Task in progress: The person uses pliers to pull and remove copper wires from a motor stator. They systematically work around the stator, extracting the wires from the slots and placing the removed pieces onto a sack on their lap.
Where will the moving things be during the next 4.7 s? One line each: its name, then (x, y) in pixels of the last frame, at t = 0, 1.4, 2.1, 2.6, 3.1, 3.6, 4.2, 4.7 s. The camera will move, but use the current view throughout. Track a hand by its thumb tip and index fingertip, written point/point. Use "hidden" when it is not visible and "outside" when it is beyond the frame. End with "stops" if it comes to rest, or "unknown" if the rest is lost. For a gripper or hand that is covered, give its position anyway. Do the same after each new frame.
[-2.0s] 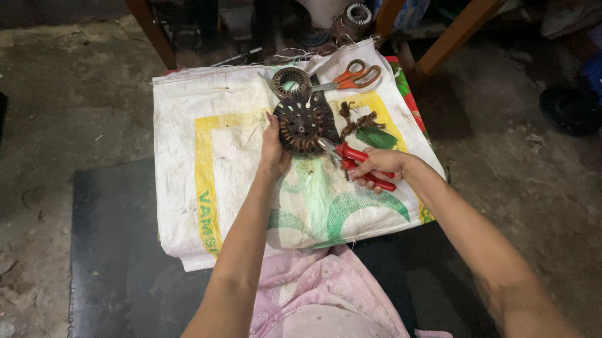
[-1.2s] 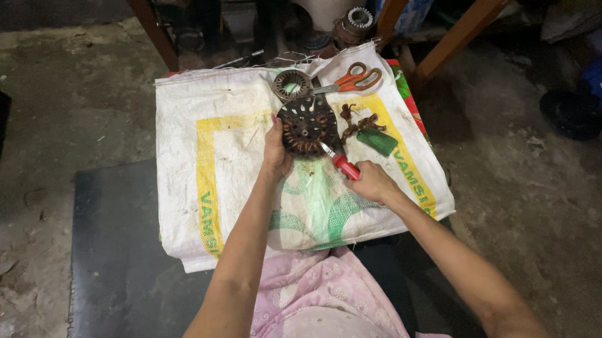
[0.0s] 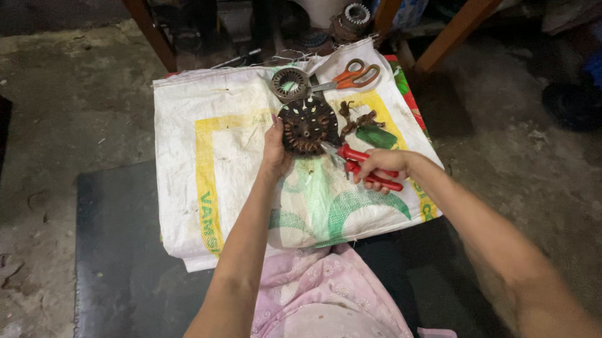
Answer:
red-handled pliers: (354, 162) (356, 146) (353, 145) (351, 161) (345, 166) (343, 168) (347, 166) (348, 171)
right hand: (358, 179)/(355, 176) (345, 150)/(352, 136) (340, 155)/(347, 143) (363, 178)/(364, 167) (353, 188)/(359, 175) (349, 186)/(354, 182) (346, 177)/(358, 164) (344, 184)/(347, 185)

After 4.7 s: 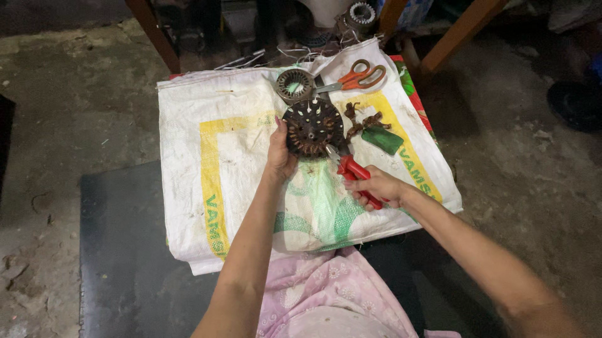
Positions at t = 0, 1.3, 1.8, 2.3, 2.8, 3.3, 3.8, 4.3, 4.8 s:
right hand: (347, 187)/(350, 187) (352, 185)/(364, 179) (355, 188)/(363, 176) (363, 192)/(364, 181) (356, 191)/(362, 181) (359, 192)/(356, 188) (346, 180)/(361, 169) (348, 183)/(363, 182) (345, 191)/(353, 190)

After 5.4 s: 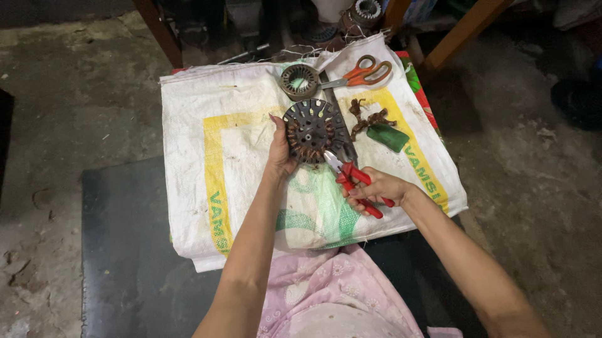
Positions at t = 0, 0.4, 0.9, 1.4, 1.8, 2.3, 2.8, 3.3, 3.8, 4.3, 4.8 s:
red-handled pliers: (352, 179) (351, 177) (352, 171) (351, 171) (361, 167) (353, 173) stops
left hand: (274, 115)/(308, 116) (278, 113)/(305, 112) (279, 116)/(307, 117) (279, 118)/(306, 120) (284, 122)/(304, 126) (290, 117)/(307, 125) (288, 118)/(306, 126) (288, 118)/(305, 127) (288, 116)/(305, 126) (288, 117)/(304, 126) (292, 119)/(307, 124)
right hand: (352, 195)/(349, 194) (344, 196)/(344, 192) (346, 196)/(363, 188) (348, 193)/(364, 186) (359, 175)/(361, 178) (371, 192)/(370, 170) (365, 195)/(366, 193) (364, 193)/(364, 191) (364, 193)/(362, 190) (362, 193)/(355, 192) (359, 190)/(357, 191)

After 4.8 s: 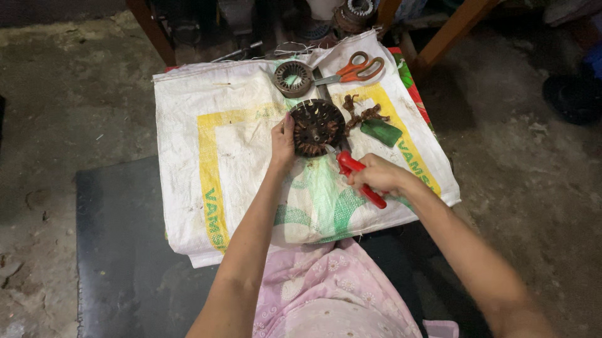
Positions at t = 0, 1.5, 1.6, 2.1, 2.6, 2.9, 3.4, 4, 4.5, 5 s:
red-handled pliers: (351, 169) (351, 162) (350, 163) (349, 163) (348, 167) (350, 168) (358, 153) (355, 168) (353, 166) (352, 160)
right hand: (355, 185)/(353, 186) (355, 176)/(357, 175) (355, 176)/(354, 175) (355, 178)/(353, 175) (357, 185)/(357, 185) (361, 190)/(359, 188) (373, 163)/(367, 166) (364, 182)/(359, 183) (361, 180)/(356, 182) (357, 174)/(356, 174)

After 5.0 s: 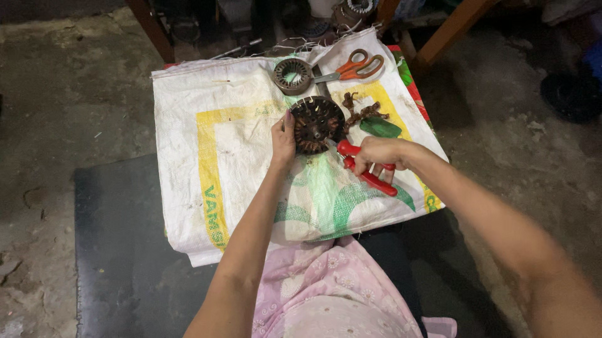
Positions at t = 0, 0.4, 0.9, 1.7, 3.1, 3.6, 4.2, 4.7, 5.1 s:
red-handled pliers: (353, 158) (351, 157) (351, 158) (352, 160) (352, 166) (350, 166) stops
left hand: (288, 114)/(302, 121) (288, 112)/(299, 124) (288, 112)/(299, 125) (288, 113)/(299, 125) (289, 110)/(303, 123) (288, 110)/(301, 122) (290, 113)/(304, 121) (275, 106)/(305, 108) (274, 108)/(310, 109)
right hand: (358, 172)/(357, 172) (355, 169)/(356, 172) (355, 169)/(356, 174) (356, 176)/(357, 176) (358, 183)/(351, 181) (354, 182)/(352, 175) (342, 182)/(351, 186) (342, 184)/(349, 179) (342, 179)/(340, 177)

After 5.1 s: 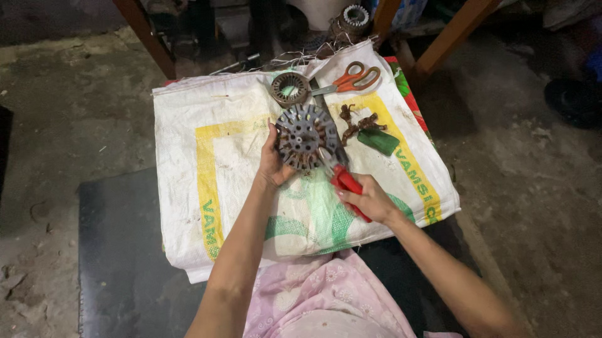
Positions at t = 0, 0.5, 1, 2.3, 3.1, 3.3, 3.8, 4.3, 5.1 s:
dark round stator with copper windings: (304, 137) (305, 139) (303, 139) (318, 144) (318, 143) (317, 143) (311, 140) stops
red-handled pliers: (343, 181) (348, 178) (346, 184) (352, 187) (353, 185) (353, 187) (361, 173) (354, 162) (357, 152)
left hand: (269, 124)/(305, 124) (275, 126)/(301, 126) (275, 126)/(299, 126) (296, 133)/(308, 133) (298, 132)/(308, 137) (296, 132)/(308, 134) (283, 131)/(302, 130) stops
right hand: (338, 193)/(337, 190) (355, 197)/(362, 175) (353, 206)/(347, 198) (352, 202)/(354, 202) (358, 202)/(357, 201) (355, 203)/(348, 200) (371, 184)/(357, 180) (372, 177)/(365, 165) (378, 167)/(379, 159)

